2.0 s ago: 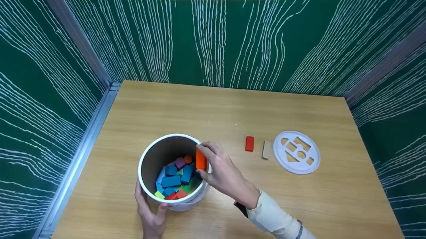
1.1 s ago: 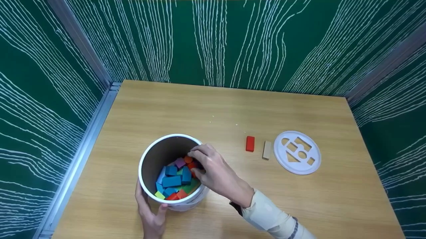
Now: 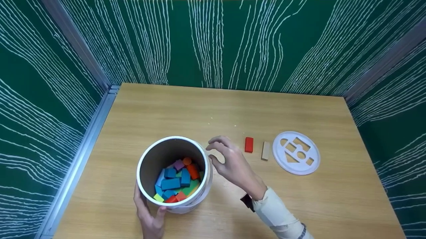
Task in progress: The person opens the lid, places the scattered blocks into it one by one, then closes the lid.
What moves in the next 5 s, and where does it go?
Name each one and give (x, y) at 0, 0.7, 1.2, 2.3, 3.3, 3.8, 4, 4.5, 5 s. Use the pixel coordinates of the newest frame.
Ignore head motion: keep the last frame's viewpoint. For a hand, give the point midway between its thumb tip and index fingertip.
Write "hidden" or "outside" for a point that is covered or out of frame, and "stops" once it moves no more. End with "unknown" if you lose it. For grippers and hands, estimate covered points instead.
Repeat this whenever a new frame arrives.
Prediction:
right hand: (217, 153) (232, 147) (240, 144) (250, 142) (254, 146) (252, 145) stops

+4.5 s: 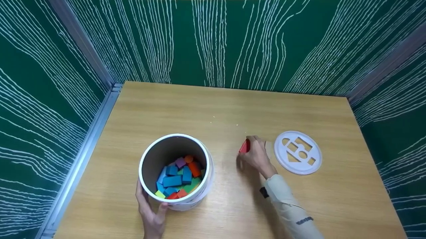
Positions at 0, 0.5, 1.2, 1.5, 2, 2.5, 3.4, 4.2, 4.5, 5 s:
red rectangular block: (245, 147) (244, 146) (240, 143) (240, 142) (233, 144) (222, 148) (199, 160) (193, 163) (195, 166) (196, 170)
right hand: (252, 144) (251, 143) (245, 141) (245, 139) (237, 141) (226, 146) (203, 160) (196, 166) (195, 165) (209, 155)

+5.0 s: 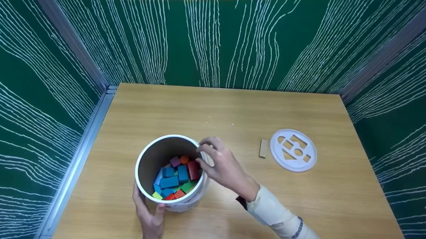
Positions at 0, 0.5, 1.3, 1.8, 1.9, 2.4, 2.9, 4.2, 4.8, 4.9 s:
plain wooden block: (263, 149) (263, 149) (263, 149) (263, 149) (263, 149) (264, 142) (264, 144) (251, 145) (241, 140) (239, 140)
right hand: (205, 156) (227, 150) (250, 149) (261, 150) (263, 149) (267, 149) (267, 152) (264, 146) (255, 140) (255, 139)

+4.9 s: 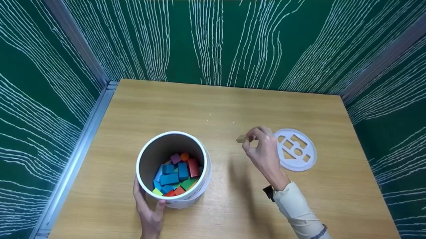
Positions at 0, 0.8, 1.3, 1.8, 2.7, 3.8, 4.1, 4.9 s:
plain wooden block: (243, 138) (217, 139) (197, 146) (188, 152) (180, 160) (174, 163) stops
right hand: (256, 138) (231, 140) (209, 147) (197, 155) (185, 160) (218, 155) (228, 155) (268, 159)

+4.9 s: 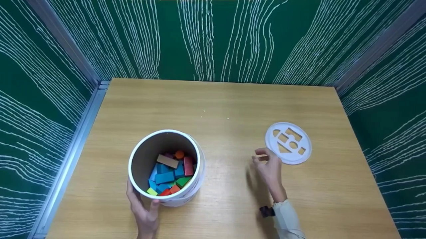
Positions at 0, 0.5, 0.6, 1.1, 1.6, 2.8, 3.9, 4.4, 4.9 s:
white shape-sorter lid: (288, 143) (288, 143) (288, 143) (289, 143) (288, 149) (277, 148) (232, 131) (183, 145) (167, 160)
right hand: (263, 154) (301, 158) (304, 159) (311, 161) (311, 163) (302, 157) (241, 160) (206, 171) (196, 178)

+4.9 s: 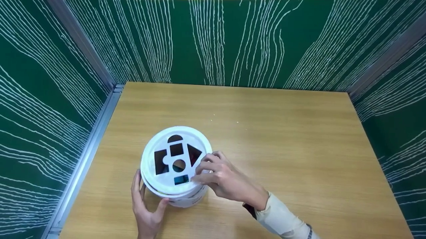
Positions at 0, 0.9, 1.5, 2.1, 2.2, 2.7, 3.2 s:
white shape-sorter lid: (176, 160) (175, 164) (174, 164) (175, 165) (175, 165) (178, 164) (217, 126)
white bucket of blocks: (176, 169) (176, 170) (176, 170) (176, 170) (176, 170) (179, 170) (218, 137)
left hand: (161, 181) (167, 181) (168, 182) (172, 183) (172, 184) (182, 183) (218, 148)
right hand: (204, 180) (206, 165) (209, 162) (214, 157) (208, 161) (190, 154) (229, 111)

